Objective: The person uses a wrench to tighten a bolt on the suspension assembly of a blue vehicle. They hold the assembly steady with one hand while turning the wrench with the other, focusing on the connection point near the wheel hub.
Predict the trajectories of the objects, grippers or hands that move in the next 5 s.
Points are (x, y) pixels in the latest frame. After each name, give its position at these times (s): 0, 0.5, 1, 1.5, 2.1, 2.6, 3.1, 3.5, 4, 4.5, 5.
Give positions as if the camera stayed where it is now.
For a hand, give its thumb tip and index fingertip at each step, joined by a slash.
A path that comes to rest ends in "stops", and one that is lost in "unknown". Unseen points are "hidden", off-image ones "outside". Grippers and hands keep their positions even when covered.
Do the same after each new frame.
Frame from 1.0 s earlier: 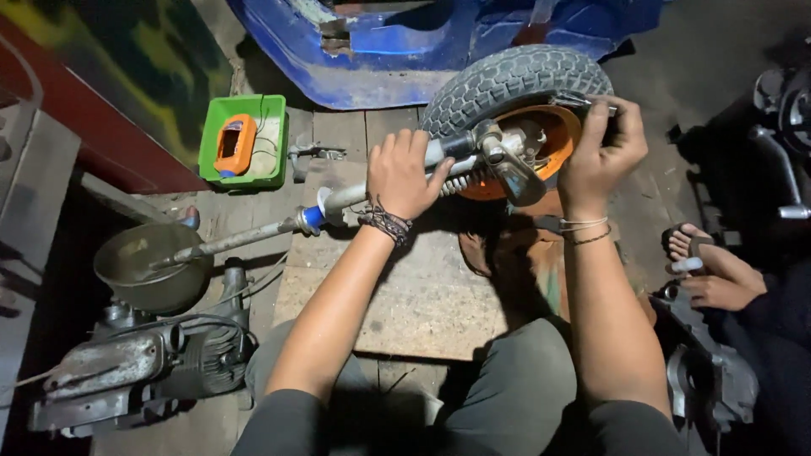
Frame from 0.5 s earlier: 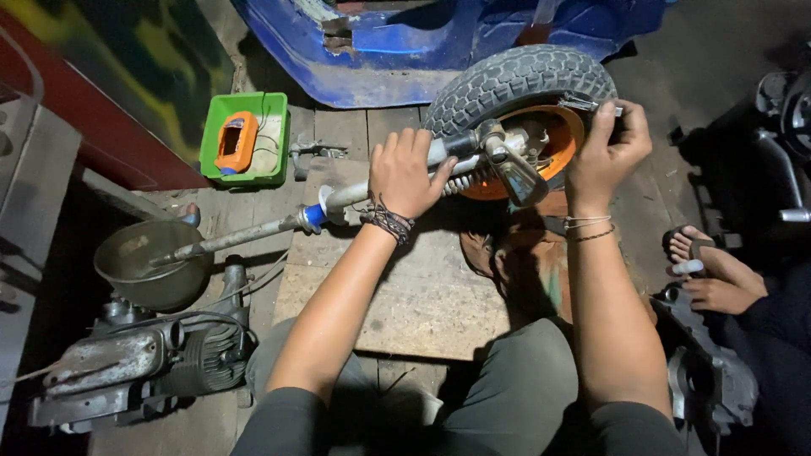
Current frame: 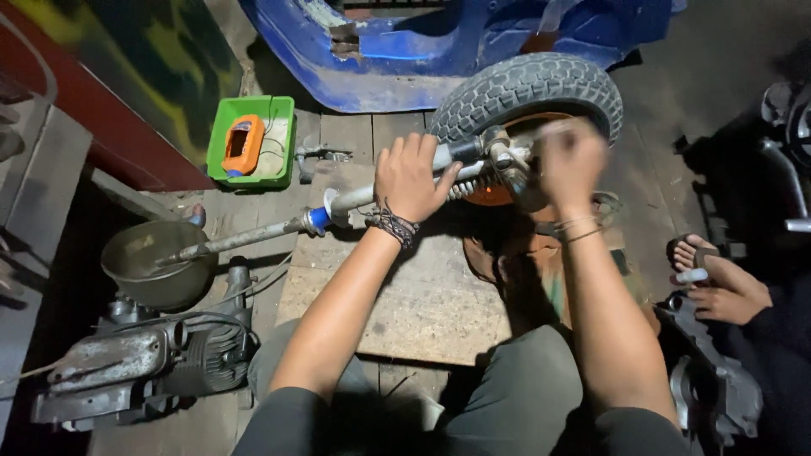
metal wrench: (545, 134) (538, 138) (551, 130) (536, 138) (526, 141) (570, 124) (537, 137) (557, 128) (550, 138) (551, 155) (560, 153)
right hand: (548, 124)/(546, 132) (541, 130)/(539, 135) (561, 121)/(555, 127) (536, 127)/(535, 134) (520, 139)/(517, 145) (585, 120)/(577, 131) (534, 121)/(530, 129) (571, 121)/(566, 127) (554, 125)/(551, 132) (552, 142)/(552, 153) (576, 146)/(570, 154)

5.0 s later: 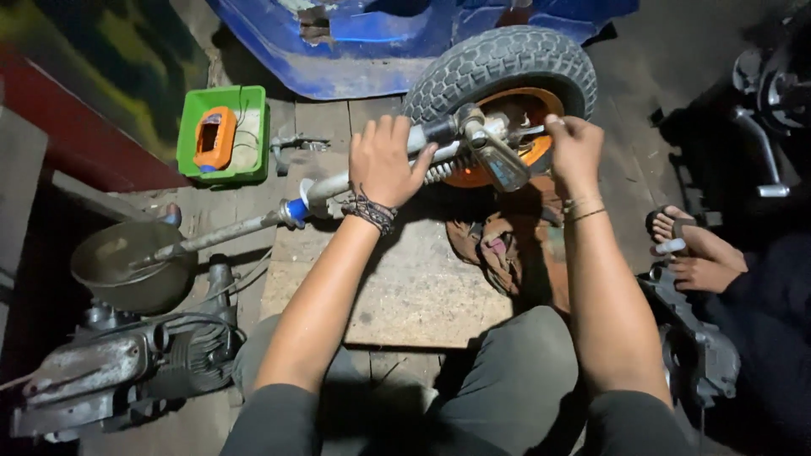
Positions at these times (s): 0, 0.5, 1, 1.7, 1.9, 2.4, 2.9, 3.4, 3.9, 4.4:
metal wrench: (539, 128) (546, 136) (537, 129) (539, 134) (536, 128) (534, 116) (552, 129) (529, 133) (539, 129) (530, 152)
right hand: (555, 119)/(549, 128) (552, 124)/(564, 133) (547, 120)/(542, 123) (549, 126)/(550, 129) (543, 118)/(539, 125) (542, 107)/(545, 117) (563, 119)/(560, 123) (535, 124)/(537, 134) (547, 118)/(546, 126) (539, 146)/(538, 154)

